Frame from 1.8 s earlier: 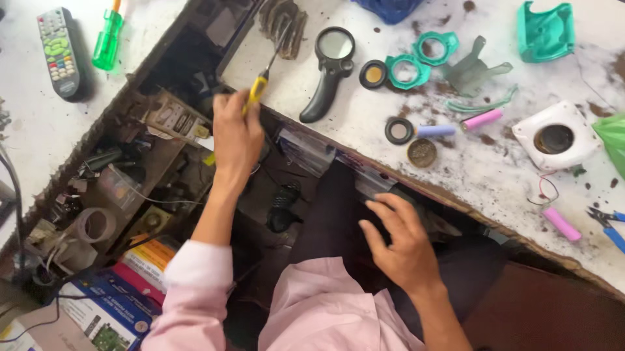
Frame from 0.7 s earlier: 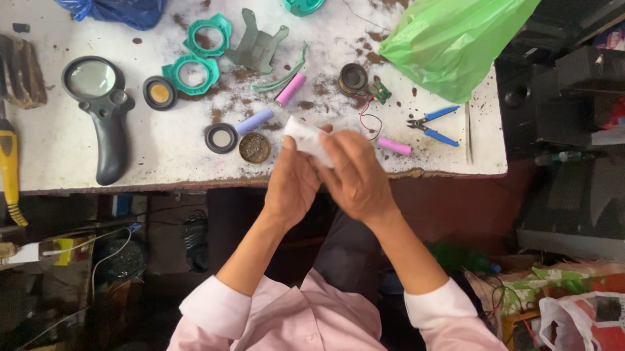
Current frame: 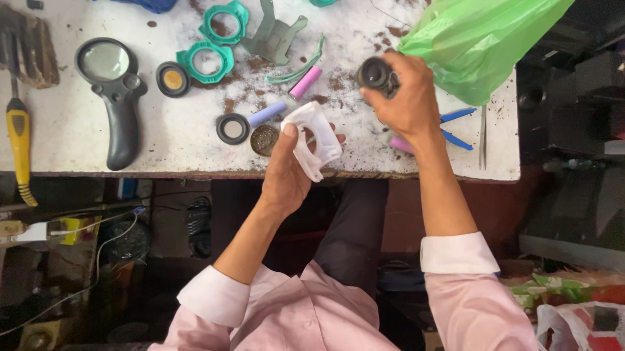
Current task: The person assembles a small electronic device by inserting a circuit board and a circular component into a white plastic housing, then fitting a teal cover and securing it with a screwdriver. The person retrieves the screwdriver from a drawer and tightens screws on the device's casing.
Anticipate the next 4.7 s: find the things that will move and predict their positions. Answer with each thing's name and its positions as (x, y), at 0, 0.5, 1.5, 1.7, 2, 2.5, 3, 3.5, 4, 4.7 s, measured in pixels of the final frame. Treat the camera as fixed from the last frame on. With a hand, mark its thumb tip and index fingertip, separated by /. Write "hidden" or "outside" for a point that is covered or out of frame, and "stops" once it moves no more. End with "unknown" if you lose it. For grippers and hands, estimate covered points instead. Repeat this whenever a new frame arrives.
white plastic housing: (312, 140) (304, 145) (304, 154) (302, 156) (306, 154) (313, 154) (316, 156) (314, 154) (315, 154) (310, 148)
small round speaker: (375, 74) (392, 105) (372, 138) (367, 143) (354, 151) (346, 149) (334, 156) (327, 155) (327, 155) (318, 143)
green circuit board: (401, 128) (396, 162) (376, 193) (373, 194) (364, 196) (355, 188) (332, 204) (322, 200) (317, 201) (320, 192)
left hand: (289, 126)/(316, 109) (271, 120)/(318, 110) (253, 123)/(328, 117) (252, 122)/(330, 121) (256, 123)/(330, 118) (272, 126)/(331, 123) (293, 132)/(341, 131) (291, 128)/(334, 127) (291, 128)/(334, 128) (289, 127)/(322, 126)
right hand: (366, 90)/(377, 66) (376, 124)/(387, 91) (373, 167)/(367, 125) (391, 155)/(365, 122) (366, 163)/(361, 130) (352, 165)/(354, 126) (337, 172)/(340, 139) (324, 172)/(327, 138) (323, 172)/(331, 136) (335, 165)/(319, 154)

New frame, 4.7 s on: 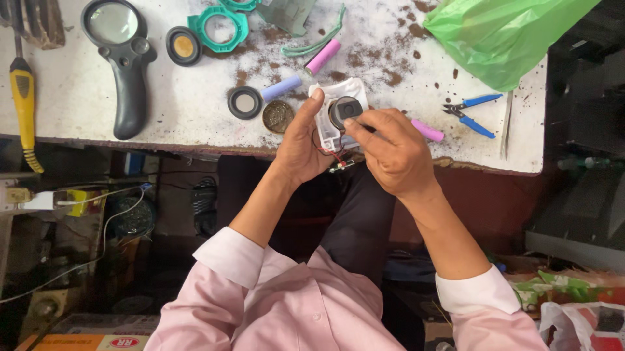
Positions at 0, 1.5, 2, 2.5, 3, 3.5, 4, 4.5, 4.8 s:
white plastic housing: (340, 113) (337, 114) (330, 103) (331, 114) (331, 115) (331, 116) (329, 119) (323, 126) (323, 131)
small round speaker: (345, 112) (339, 110) (336, 101) (338, 112) (342, 119) (337, 116) (335, 119) (326, 126) (328, 132)
green circuit board: (342, 166) (338, 165) (353, 161) (378, 138) (388, 123) (374, 101) (382, 133) (369, 153) (379, 158)
left hand: (314, 94)/(348, 95) (325, 110)/(354, 95) (327, 109)/(345, 81) (328, 114)/(331, 84) (337, 126)/(333, 86) (327, 122)/(331, 91) (331, 131)/(335, 92) (317, 139)/(334, 93) (319, 148)/(333, 98)
right hand: (362, 135)/(348, 121) (419, 101)/(418, 104) (350, 167)/(360, 150) (403, 146)/(389, 121) (393, 130)/(395, 121) (376, 133)/(397, 114) (371, 148)/(377, 149) (388, 145)/(366, 149) (389, 153)/(390, 141)

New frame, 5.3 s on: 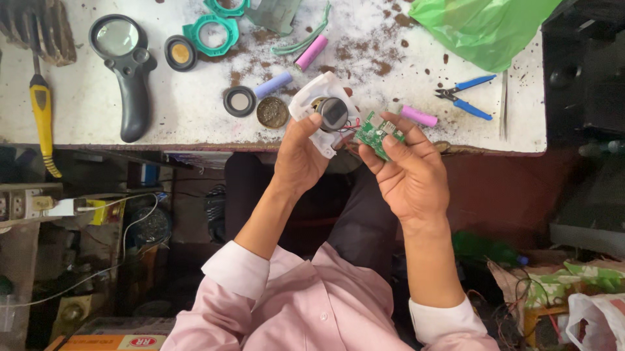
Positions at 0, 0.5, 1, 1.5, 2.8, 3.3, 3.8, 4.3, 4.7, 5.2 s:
white plastic housing: (323, 111) (324, 117) (338, 115) (356, 109) (370, 108) (364, 108) (366, 111) (368, 110) (366, 107) (371, 106)
green circuit board: (380, 135) (354, 138) (358, 113) (376, 104) (390, 104) (384, 104) (380, 105) (380, 102) (381, 105) (393, 105)
left hand: (316, 118)/(328, 81) (274, 109)/(334, 92) (311, 100)/(345, 84) (332, 94)/(344, 73) (378, 121)/(360, 66) (372, 119)/(359, 64) (372, 121)/(361, 69) (375, 119)/(362, 65) (376, 131)/(358, 61) (388, 137)/(359, 62)
right hand: (390, 140)/(386, 116) (352, 154)/(368, 136) (370, 127)/(378, 109) (388, 111)/(395, 95) (398, 113)/(405, 97) (395, 114)/(401, 97) (388, 117)/(395, 100) (387, 117)/(393, 100) (389, 120)/(395, 101) (400, 120)/(406, 99)

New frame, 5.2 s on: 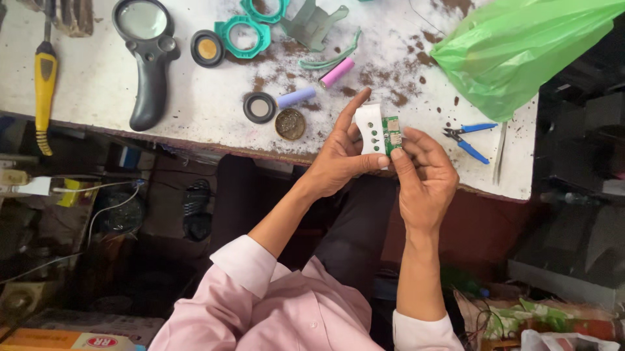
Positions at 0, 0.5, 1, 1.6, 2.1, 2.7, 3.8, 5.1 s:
white plastic housing: (372, 133) (363, 134) (360, 131) (357, 132) (352, 134) (353, 134) (358, 131) (361, 135)
small round speaker: hidden (383, 133) (368, 137) (363, 137) (358, 134) (362, 136) (369, 132) (370, 139)
green circuit board: (393, 136) (372, 143) (350, 145) (347, 144) (366, 146) (349, 147) (350, 137) (359, 159)
left hand: (384, 165)/(366, 89) (370, 169)/(365, 93) (345, 168)/(353, 93) (340, 167)/(353, 95) (332, 159)/(353, 93) (331, 158)/(354, 93) (334, 153)/(356, 92) (347, 176)/(358, 95)
right hand: (397, 150)/(405, 132) (378, 162)/(387, 143) (355, 163)/(366, 150) (354, 163)/(364, 156) (370, 161)/(388, 147) (353, 162)/(366, 148) (357, 156)/(365, 141) (372, 176)/(375, 165)

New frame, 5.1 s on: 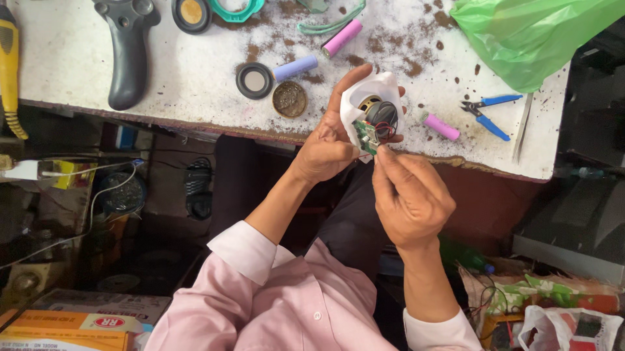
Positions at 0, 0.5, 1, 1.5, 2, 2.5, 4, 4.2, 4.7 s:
white plastic housing: (369, 110) (370, 111) (366, 107) (364, 113) (316, 147) (322, 151) (292, 134) (283, 138) (243, 166)
small round speaker: (380, 115) (380, 115) (377, 109) (367, 112) (318, 146) (326, 150) (301, 133) (288, 135) (247, 163)
green circuit board: (367, 137) (363, 134) (358, 122) (341, 113) (291, 148) (297, 153) (274, 141) (262, 141) (219, 167)
left hand: (353, 156)/(366, 64) (355, 154)/(365, 66) (348, 146)/(361, 61) (358, 137)/(365, 65) (303, 171)/(317, 97) (307, 174)/(326, 104) (285, 151)/(288, 88) (269, 153)/(274, 91) (224, 179)/(234, 118)
right hand: (381, 156)/(385, 144) (370, 155)/(377, 142) (372, 146)/(373, 127) (408, 152)/(411, 139) (373, 207)/(402, 192) (356, 210)/(368, 196) (315, 175)/(316, 163) (358, 91)/(360, 95) (370, 22)/(368, 15)

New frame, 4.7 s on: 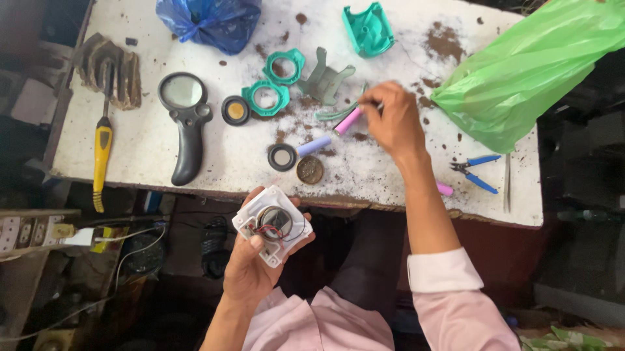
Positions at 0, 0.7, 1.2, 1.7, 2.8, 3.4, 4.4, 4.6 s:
white plastic housing: (271, 226) (260, 230) (260, 227) (284, 218) (327, 211) (324, 200) (346, 211) (352, 213)
small round speaker: (274, 223) (263, 227) (263, 224) (287, 215) (332, 210) hidden hidden hidden
green circuit board: (252, 228) (239, 235) (240, 230) (265, 226) (314, 221) hidden hidden hidden
teal plastic cover: (368, 30) (366, 28) (383, 57) (386, 125) (381, 166) (342, 222) (371, 210) (378, 212)
left hand: (258, 238)/(262, 186) (246, 244)/(258, 190) (243, 242)/(251, 188) (272, 234)/(276, 178) (323, 226)/(317, 173) (305, 203)/(325, 171) (361, 237)/(347, 170) (367, 248)/(353, 179)
right hand: (367, 104)/(365, 100) (355, 19)/(404, 5) (371, 67)/(410, 45) (377, 150)/(426, 109) (369, 175)/(402, 134) (336, 242)/(371, 186) (368, 242)/(388, 180) (373, 248)/(389, 183)

